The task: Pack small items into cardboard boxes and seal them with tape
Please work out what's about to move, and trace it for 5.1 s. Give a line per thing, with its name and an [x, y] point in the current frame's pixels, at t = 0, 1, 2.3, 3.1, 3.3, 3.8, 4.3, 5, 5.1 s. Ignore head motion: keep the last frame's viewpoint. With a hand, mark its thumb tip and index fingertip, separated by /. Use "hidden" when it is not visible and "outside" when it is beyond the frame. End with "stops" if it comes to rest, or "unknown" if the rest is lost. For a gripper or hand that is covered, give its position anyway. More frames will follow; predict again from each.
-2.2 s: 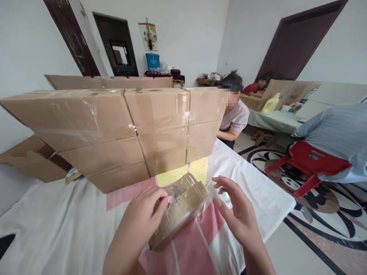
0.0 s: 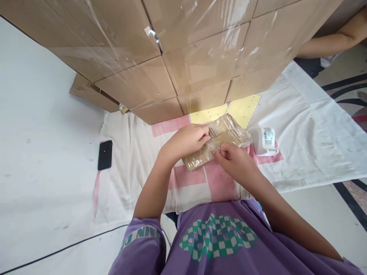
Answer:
taped cardboard box with printed flap: [217, 143] [216, 142] [214, 141] [214, 138] [211, 138] [218, 140] [220, 149] [216, 161] [215, 161]
left hand: [207, 137]/[202, 143] [208, 134]/[200, 137] [200, 135]/[202, 134] [202, 133]/[204, 125] [205, 127]/[204, 124] [210, 141]/[211, 141] [207, 144]/[208, 147] [208, 145]/[208, 145] [208, 143]/[206, 143]

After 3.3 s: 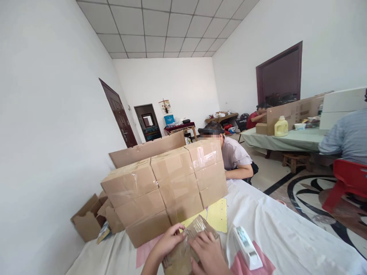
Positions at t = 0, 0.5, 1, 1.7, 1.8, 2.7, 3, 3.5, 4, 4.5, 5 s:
taped cardboard box with printed flap: [192, 246] [195, 244] [198, 255] [198, 274] [197, 274] [195, 268] [197, 271] [197, 268] stops
left hand: [185, 233]/[185, 232] [189, 246]/[190, 247] [187, 251]/[190, 258] [188, 252]/[190, 256] [187, 250]/[188, 252] [174, 245]/[170, 247] [169, 238]/[170, 237] [174, 237]/[172, 239] [166, 232]/[167, 234] [184, 259]/[182, 257] [190, 267]/[183, 270]
right hand: [193, 262]/[187, 245] [194, 261]/[190, 251] [196, 264]/[191, 257] [197, 263]/[192, 259] [197, 262]/[192, 258] [195, 258]/[192, 253] [195, 258]/[192, 253] [196, 259]/[193, 254] [196, 258]/[192, 254] [198, 259]/[193, 256] [197, 258]/[194, 256]

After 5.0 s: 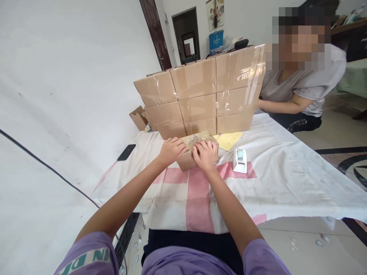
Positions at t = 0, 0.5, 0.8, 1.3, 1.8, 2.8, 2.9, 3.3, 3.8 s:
left hand: [187, 147]/[184, 149] [185, 138]/[189, 136] [186, 141]/[190, 143] [184, 137]/[187, 138] [184, 136]/[187, 137] [182, 135]/[180, 138] [179, 136]/[178, 135] [183, 144]/[183, 145] [185, 148]/[184, 150]

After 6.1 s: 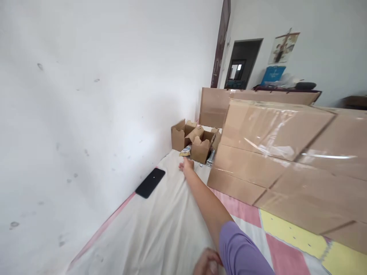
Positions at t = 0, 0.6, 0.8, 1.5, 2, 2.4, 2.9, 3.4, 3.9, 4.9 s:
cardboard box with notched flaps: [182, 136] [182, 133] [183, 134] [138, 164] [251, 266] outside outside outside outside outside
colorful snack packet: [186, 151] [185, 150] [187, 149] [211, 213] outside outside outside hidden outside hidden
left hand: [217, 264]/[219, 267] [179, 141]/[180, 135] [179, 142]/[179, 140] [134, 186]/[134, 176] [203, 246]/[196, 235] outside/[224, 269] outside unknown
right hand: [182, 156]/[182, 157] [184, 154]/[184, 155] [183, 154]/[182, 155] [232, 232]/[229, 239] unknown

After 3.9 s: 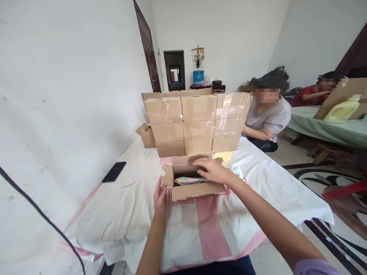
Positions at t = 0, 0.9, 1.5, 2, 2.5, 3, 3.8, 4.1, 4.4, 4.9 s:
cardboard box with notched flaps: [193, 180] [203, 182] [203, 178] [207, 179] [206, 179] [209, 179] stops
white tape dispenser: [238, 173] [238, 173] [238, 173] [238, 173] [236, 176] [236, 177] [237, 173] [241, 177] [241, 180] [243, 181]
left hand: [168, 188]/[166, 181] [184, 179]/[173, 167] [183, 178]/[179, 159] [193, 177]/[198, 172] [195, 177]/[196, 172] [208, 181]/[211, 175] [244, 186]/[243, 175] [248, 192]/[248, 175] stops
right hand: [203, 171]/[196, 166] [221, 175]/[229, 159] [218, 171]/[214, 163] [240, 173]/[244, 169] [236, 174]/[238, 179] [240, 171]/[240, 176] [239, 174]/[238, 178] unknown

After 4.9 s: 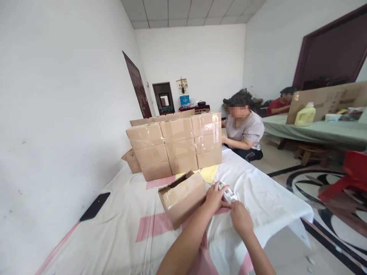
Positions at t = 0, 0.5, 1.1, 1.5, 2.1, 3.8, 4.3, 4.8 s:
cardboard box with notched flaps: [182, 197] [182, 197] [183, 199] [180, 198] [181, 198] hidden [200, 153] hidden
left hand: [234, 208]/[229, 187] [211, 201]/[214, 201] [178, 189]/[179, 193] [181, 188]/[180, 191] [180, 187]/[177, 190] [142, 189]/[142, 191] [123, 165]/[121, 165] [133, 164]/[135, 164]
right hand: [233, 204]/[232, 209] [212, 202]/[211, 208] [185, 190]/[182, 183] [183, 188]/[182, 174] [184, 186]/[180, 182] unknown

